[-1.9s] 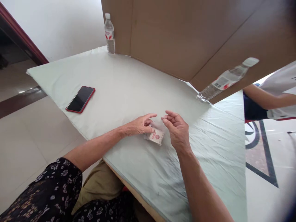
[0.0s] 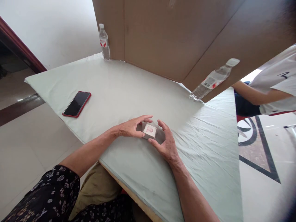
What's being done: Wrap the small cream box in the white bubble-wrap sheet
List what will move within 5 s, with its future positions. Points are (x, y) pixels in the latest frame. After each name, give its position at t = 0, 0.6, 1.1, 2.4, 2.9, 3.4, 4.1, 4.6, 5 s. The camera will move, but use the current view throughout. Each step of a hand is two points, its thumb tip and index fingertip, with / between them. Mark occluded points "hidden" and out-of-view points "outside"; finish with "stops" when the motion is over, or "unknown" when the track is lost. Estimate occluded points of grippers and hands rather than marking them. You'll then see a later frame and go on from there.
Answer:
left hand: (143, 135)/(153, 117) (142, 133)/(152, 117) (135, 114)/(138, 109) (135, 116)/(135, 112) (136, 118)/(135, 112) (135, 116)/(134, 111) stops
right hand: (148, 139)/(159, 121) (148, 138)/(154, 123) (155, 136)/(158, 121) (204, 159)/(217, 159) (206, 159)/(218, 159) (215, 166)/(221, 161) (196, 165)/(191, 159) (195, 166)/(190, 163) (197, 166)/(195, 164)

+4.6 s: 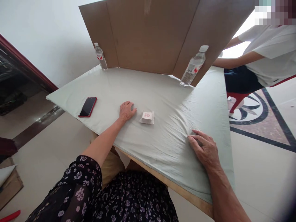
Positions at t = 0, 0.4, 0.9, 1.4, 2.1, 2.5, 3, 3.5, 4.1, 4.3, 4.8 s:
small cream box with red logo: (147, 117) (147, 117) (147, 117) (147, 116) (149, 122) (149, 124) (149, 123) (149, 118) (149, 118) (149, 118) (187, 121)
left hand: (134, 109)/(133, 105) (134, 109)/(133, 105) (142, 114)/(145, 103) (146, 122)/(150, 106) (150, 120)/(148, 104) (146, 114)/(148, 110) (148, 115)/(144, 114) (131, 112)/(132, 110) (139, 111)/(144, 111) (142, 119)/(144, 111) (144, 127)/(146, 110)
right hand: (189, 137)/(187, 137) (191, 137)/(191, 138) (165, 121)/(163, 121) (150, 114)/(148, 115) (157, 95)/(157, 97) (160, 96)/(161, 99) (155, 111)/(156, 115) (165, 110)/(167, 107) (153, 126)/(153, 129) (152, 121)/(152, 120) (184, 121)/(189, 115)

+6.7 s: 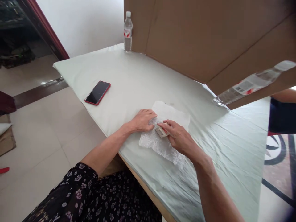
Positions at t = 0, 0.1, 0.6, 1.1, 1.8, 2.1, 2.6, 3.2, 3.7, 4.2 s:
small cream box with red logo: (162, 130) (163, 130) (164, 130) (165, 131) (165, 132) (165, 133) (166, 132) (166, 132) (168, 135) (167, 136)
white bubble-wrap sheet: (165, 133) (165, 133) (165, 133) (165, 133) (165, 133) (165, 133) (165, 133) (169, 125) stops
left hand: (152, 125)/(157, 119) (151, 126)/(156, 119) (151, 127)/(156, 121) (151, 127)/(156, 120) (151, 127)/(156, 121) (151, 127)/(156, 121) (155, 133)/(161, 124) (161, 138)/(161, 137) (168, 131)/(166, 134) (167, 132)/(167, 132)
right hand: (172, 134)/(159, 125) (170, 137)/(161, 121) (160, 134)/(166, 124) (166, 135)/(165, 127) (164, 136)/(164, 128) (164, 135)/(164, 128) (169, 152)/(171, 142) (176, 141)/(173, 141) (175, 132)/(173, 135) (175, 133)/(174, 132)

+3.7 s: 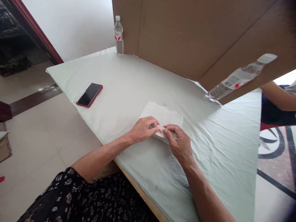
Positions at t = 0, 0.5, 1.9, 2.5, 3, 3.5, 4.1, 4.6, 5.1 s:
small cream box with red logo: (160, 132) (159, 134) (154, 133) (160, 134) (163, 136) (164, 137) (161, 135) stops
white bubble-wrap sheet: (161, 123) (161, 124) (165, 122) (169, 129) (166, 128) (164, 125) (162, 125) stops
left hand: (159, 128)/(157, 131) (158, 129)/(158, 130) (151, 125)/(150, 124) (158, 132)/(159, 133) (159, 134)/(158, 134) (160, 135)/(160, 134) (159, 136)/(162, 122) (158, 134)/(163, 123) (158, 136)/(163, 130)
right hand: (165, 129)/(165, 132) (166, 130)/(166, 129) (155, 134)/(153, 128) (187, 145)/(190, 138) (170, 131)/(181, 123) (164, 128)/(172, 119) (169, 137)/(166, 121) (165, 127)/(162, 116) (163, 119)/(168, 115)

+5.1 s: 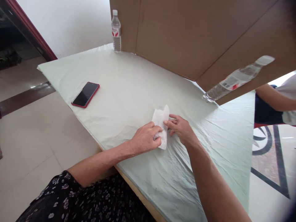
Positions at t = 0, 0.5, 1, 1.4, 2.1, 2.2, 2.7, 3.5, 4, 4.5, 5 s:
small cream box with red logo: (160, 136) (160, 136) (160, 143) (158, 139) (161, 129) (160, 130) (159, 131) (158, 128) (159, 129) (157, 127) (157, 127)
white bubble-wrap sheet: (161, 126) (163, 125) (163, 143) (161, 139) (162, 125) (160, 125) (159, 127) (157, 128) (158, 129) (156, 127) (156, 127)
left hand: (157, 137)/(162, 132) (158, 137)/(158, 137) (155, 136)/(158, 130) (150, 139)/(160, 131) (163, 127)/(164, 117) (161, 128)/(163, 117) (161, 129)/(162, 118) (160, 121)/(160, 121) (159, 122)/(161, 123) (154, 115)/(156, 113) (147, 108)/(149, 109)
right hand: (162, 121)/(167, 116) (161, 120)/(160, 120) (161, 145)/(157, 136) (162, 139)/(159, 131) (168, 121)/(164, 118) (165, 124)/(164, 117) (169, 120)/(166, 116) (163, 120)/(161, 122) (158, 136)/(164, 114) (155, 134)/(162, 117) (197, 122)/(191, 119)

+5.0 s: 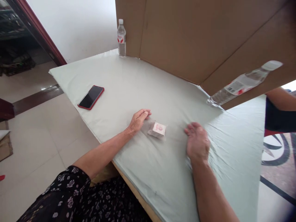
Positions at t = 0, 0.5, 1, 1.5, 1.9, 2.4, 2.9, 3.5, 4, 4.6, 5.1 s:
small cream box with red logo: (158, 130) (159, 130) (157, 129) (158, 131) (159, 133) (158, 138) (160, 137) (161, 133) stops
white bubble-wrap sheet: (157, 131) (158, 130) (157, 130) (158, 131) (161, 133) (164, 127) (163, 128) (163, 125) (164, 127) (158, 137) (159, 135)
left hand: (148, 111)/(151, 112) (154, 131)/(158, 114) (153, 134)/(160, 114) (153, 136)/(164, 117) (162, 139)/(163, 117) (162, 128)/(163, 122) (160, 126)/(160, 119) (139, 118)/(140, 119) (155, 125)/(158, 116) (152, 137)/(160, 126) (147, 140)/(160, 124)
right hand: (199, 127)/(193, 123) (175, 125)/(175, 122) (163, 130)/(163, 127) (164, 128)/(162, 129) (172, 114)/(171, 115) (182, 100)/(181, 100) (171, 126)/(171, 130) (181, 128)/(180, 131) (179, 125)/(174, 124) (161, 140)/(165, 126) (203, 147)/(216, 139)

